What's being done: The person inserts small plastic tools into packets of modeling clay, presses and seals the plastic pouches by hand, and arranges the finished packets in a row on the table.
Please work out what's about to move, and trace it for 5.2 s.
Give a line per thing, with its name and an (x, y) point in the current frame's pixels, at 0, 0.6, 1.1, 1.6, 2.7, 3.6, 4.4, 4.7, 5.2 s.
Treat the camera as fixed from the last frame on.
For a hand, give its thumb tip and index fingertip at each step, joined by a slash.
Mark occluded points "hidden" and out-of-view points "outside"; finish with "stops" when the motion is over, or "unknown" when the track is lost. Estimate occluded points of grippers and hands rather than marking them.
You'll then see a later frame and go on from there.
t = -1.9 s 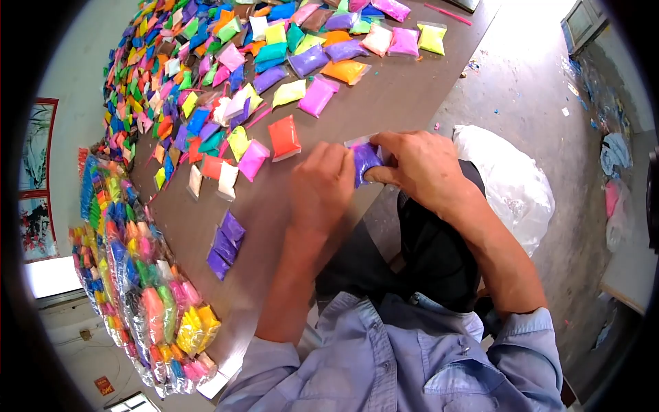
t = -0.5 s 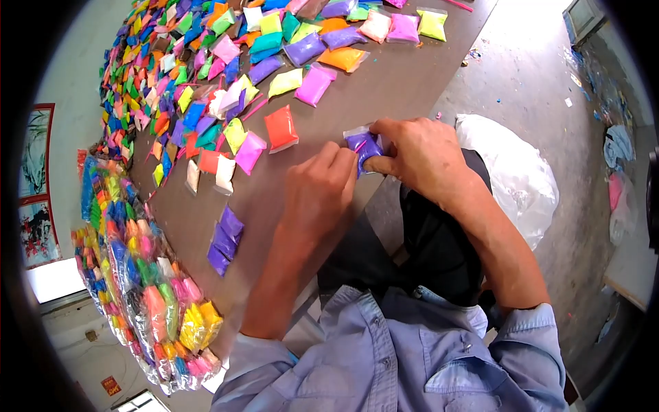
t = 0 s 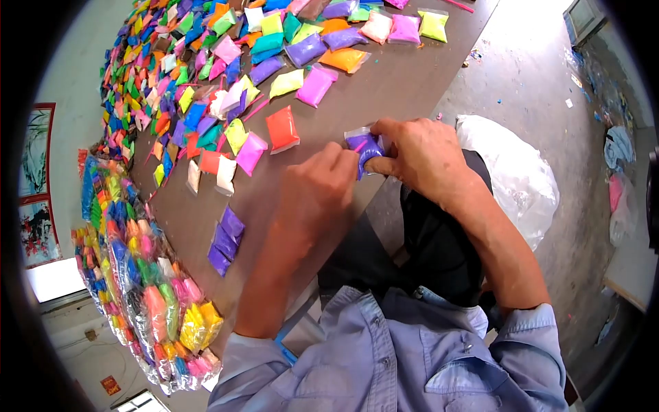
left hand: (349, 169)/(345, 169) (349, 151)/(344, 152) (357, 154)/(350, 154) (345, 156)/(344, 155) (347, 153)/(346, 150) (345, 154)/(342, 152) (352, 151)/(350, 150) (356, 154)/(355, 153) (351, 149)/(349, 147)
right hand: (374, 165)/(383, 140) (375, 165)/(386, 137) (378, 170)/(382, 132) (374, 157)/(367, 126) stops

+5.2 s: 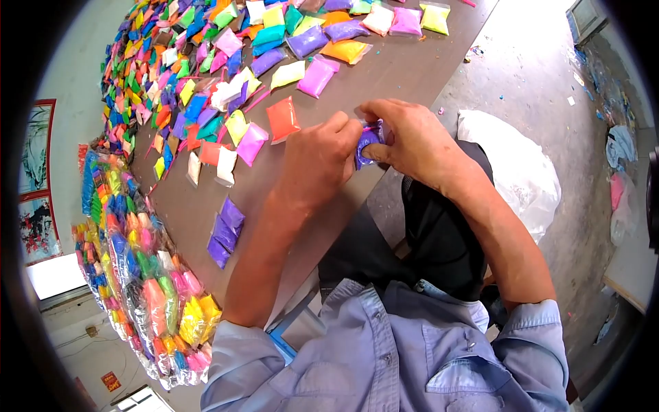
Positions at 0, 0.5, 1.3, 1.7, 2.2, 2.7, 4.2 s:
pink plastic clay tool: hidden hidden hidden (352, 124) (338, 138) (333, 149) hidden
left hand: (353, 139)/(350, 136) (341, 143)/(337, 141) (343, 139)/(335, 138) (344, 136)/(340, 135) (331, 150)/(328, 150) (329, 163)/(323, 163) (357, 152)/(357, 150)
right hand: (374, 149)/(371, 117) (372, 151)/(369, 118) (371, 153)/(373, 131) (372, 154)/(370, 134) (385, 149)/(375, 142) (392, 171)/(388, 154) (396, 173)/(386, 158)

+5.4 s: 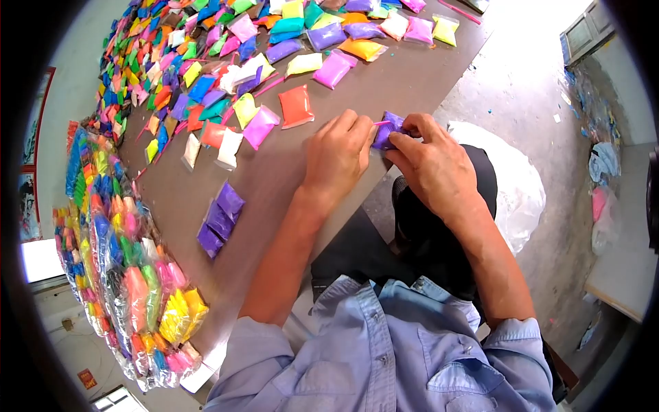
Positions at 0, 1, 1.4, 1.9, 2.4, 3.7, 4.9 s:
purple clay packet: (388, 131) (390, 132) (388, 133) (389, 134) (390, 132) (386, 156) (379, 158)
pink plastic clay tool: (379, 124) (380, 137) (372, 138) (366, 127) hidden (400, 156) (360, 147)
left hand: (371, 131)/(369, 128) (371, 146)/(368, 144) (365, 147)/(361, 145) (359, 137)/(357, 134) (378, 151)/(373, 151) (392, 171)/(388, 169) (355, 158)/(349, 162)
right hand: (394, 156)/(400, 148) (394, 154)/(399, 144) (394, 156)/(397, 144) (396, 159)/(402, 144) (396, 156)/(406, 143) (397, 171)/(401, 157) (401, 157)/(400, 161)

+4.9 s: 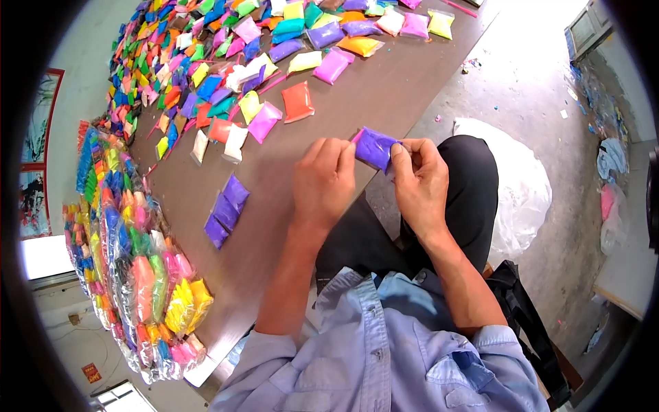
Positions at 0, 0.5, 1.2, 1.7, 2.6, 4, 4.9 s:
purple clay packet: (376, 148) (372, 150) (375, 151) (374, 149) (366, 170) (294, 254) (276, 185)
pink plastic clay tool: (356, 137) (368, 159) (355, 135) (373, 161) hidden (283, 231) (269, 218)
left hand: (352, 148)/(346, 152) (354, 167)/(351, 169) (346, 147)/(342, 148) (356, 164)/(354, 165) (333, 191)/(336, 170) (288, 248)/(290, 245) (277, 244)/(272, 237)
right hand: (396, 147)/(397, 151) (392, 150)/(393, 159) (393, 155)/(393, 162) (394, 154)/(391, 157) (391, 169)/(382, 165) (294, 244)/(292, 238) (270, 177)/(270, 172)

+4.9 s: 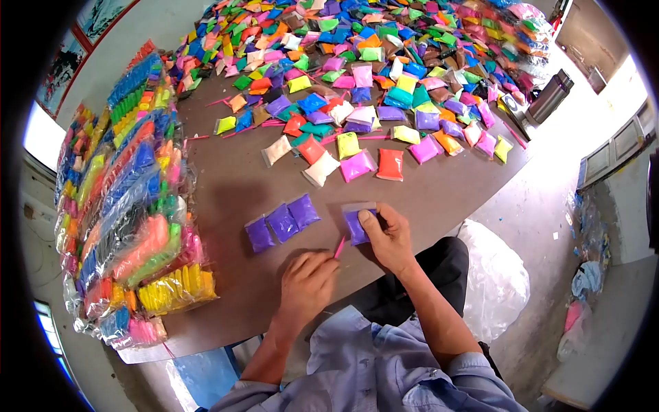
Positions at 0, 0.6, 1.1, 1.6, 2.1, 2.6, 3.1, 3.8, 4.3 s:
purple clay packet: (359, 224) (350, 227) (350, 229) (347, 236) (351, 225) (354, 215) (354, 225) stops
left hand: (335, 272)/(336, 265) (345, 230)/(340, 233) (351, 235)/(344, 232) (338, 224)/(342, 228) (346, 228)/(346, 224) (354, 231)/(351, 223) (350, 231)/(348, 227) (346, 223)/(348, 222) (348, 228)/(348, 229)
right hand: (360, 215)/(357, 210) (355, 220)/(355, 223) (357, 217)/(357, 221) (348, 227)/(348, 225) (355, 218)/(356, 223) (359, 214)/(359, 224) (358, 217)/(356, 220) (360, 221)/(357, 217) (355, 222)/(354, 214)

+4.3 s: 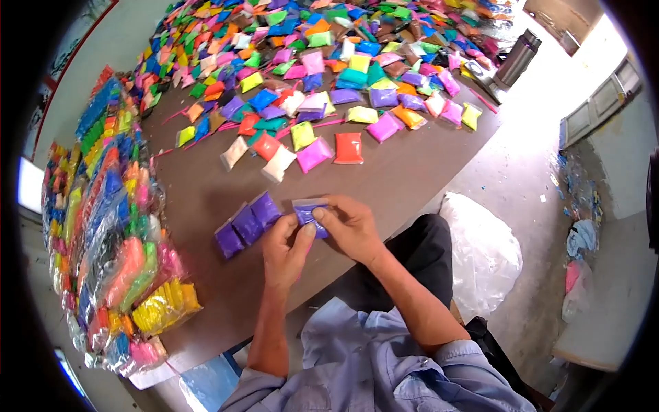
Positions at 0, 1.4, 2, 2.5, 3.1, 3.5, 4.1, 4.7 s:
purple clay packet: (311, 216) (225, 236) stops
purple clay packet: (310, 114) (310, 114) (310, 114) (321, 83) (378, 99) (346, 197) (334, 247) (378, 240)
pale pink clay packet: (314, 103) (314, 103) (314, 103) (321, 95) (368, 111) stops
left hand: (308, 221)/(310, 222) (218, 239)/(211, 237) (219, 265)/(220, 261) (220, 265)/(222, 264) (219, 260)/(220, 262) (234, 267)/(231, 261) (320, 245)/(323, 241) (370, 226)/(368, 229)
right hand: (316, 214)/(314, 205) (320, 211)/(316, 206) (333, 125)/(329, 117) (335, 88)/(332, 78) (390, 105)/(392, 101) (363, 200)/(361, 191) (349, 254)/(345, 245) (385, 237)/(379, 236)

